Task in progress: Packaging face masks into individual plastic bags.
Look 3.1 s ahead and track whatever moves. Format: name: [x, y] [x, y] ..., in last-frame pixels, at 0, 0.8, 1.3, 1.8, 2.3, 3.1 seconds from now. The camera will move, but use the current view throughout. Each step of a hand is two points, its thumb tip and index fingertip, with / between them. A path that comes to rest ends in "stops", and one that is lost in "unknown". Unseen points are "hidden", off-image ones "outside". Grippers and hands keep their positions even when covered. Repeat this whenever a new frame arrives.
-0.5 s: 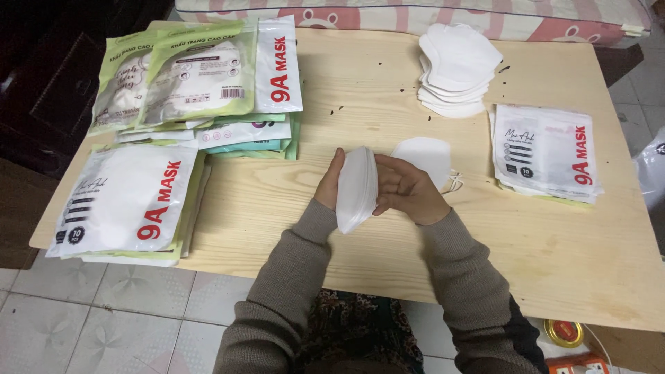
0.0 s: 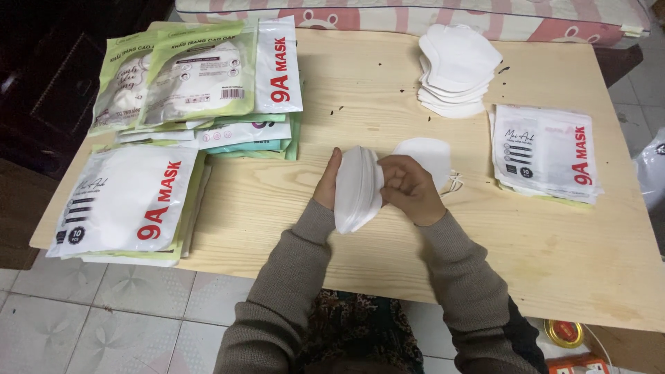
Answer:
left hand: [351, 143]/[387, 150] [342, 146]/[370, 151] [343, 146]/[376, 153] [340, 155]/[354, 157] [344, 148]/[368, 150] [340, 148]/[364, 159]
right hand: [381, 191]/[378, 162] [375, 190]/[378, 158] [368, 203]/[367, 175] [368, 190]/[375, 151] [380, 184]/[373, 177] [382, 176]/[371, 166]

